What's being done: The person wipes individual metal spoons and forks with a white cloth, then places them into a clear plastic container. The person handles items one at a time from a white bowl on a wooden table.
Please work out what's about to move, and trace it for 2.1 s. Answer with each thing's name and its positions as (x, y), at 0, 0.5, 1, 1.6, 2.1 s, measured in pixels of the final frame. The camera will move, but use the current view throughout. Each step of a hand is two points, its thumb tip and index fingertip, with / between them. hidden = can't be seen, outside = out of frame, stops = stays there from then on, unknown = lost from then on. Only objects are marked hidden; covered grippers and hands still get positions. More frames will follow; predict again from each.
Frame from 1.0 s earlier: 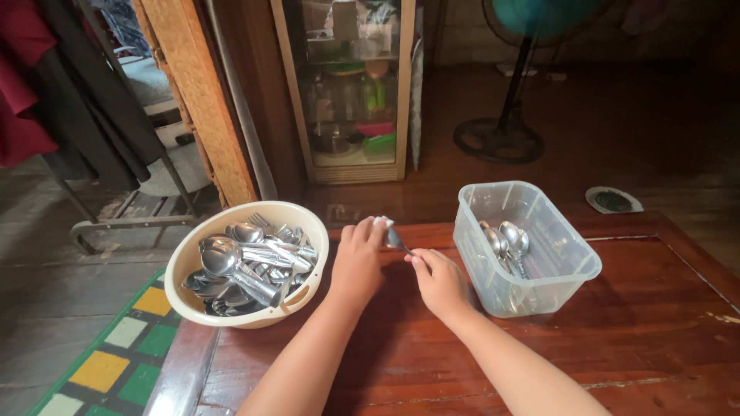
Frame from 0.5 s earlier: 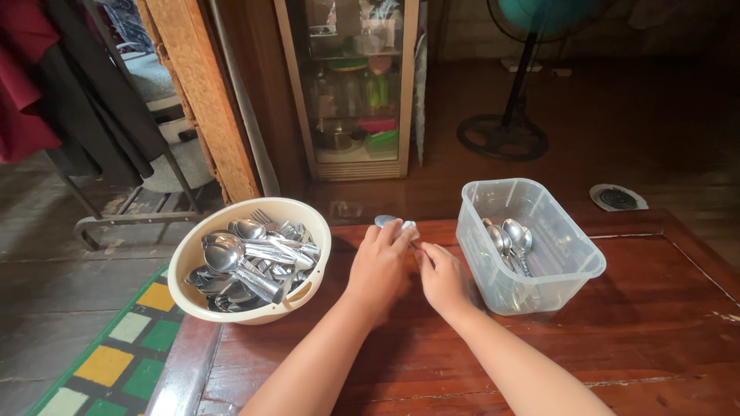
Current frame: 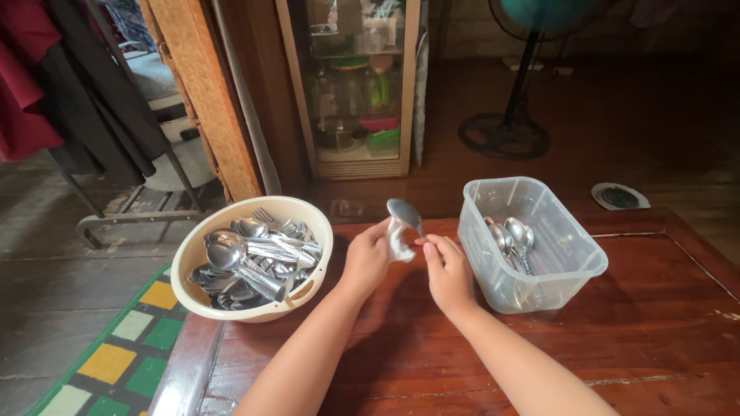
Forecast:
metal spoon: (417, 228) (387, 223) (398, 235) (395, 237) (396, 241)
small white cloth: (398, 242) (419, 234) (385, 218) (378, 225) (377, 224)
left hand: (384, 237)/(389, 220) (411, 244)/(416, 234) (383, 244)/(385, 221) (376, 235)/(376, 229) (380, 234)/(377, 236)
right hand: (426, 246)/(418, 242) (432, 242)/(424, 222) (430, 244)/(427, 230) (422, 250)/(429, 262) (424, 257)/(432, 277)

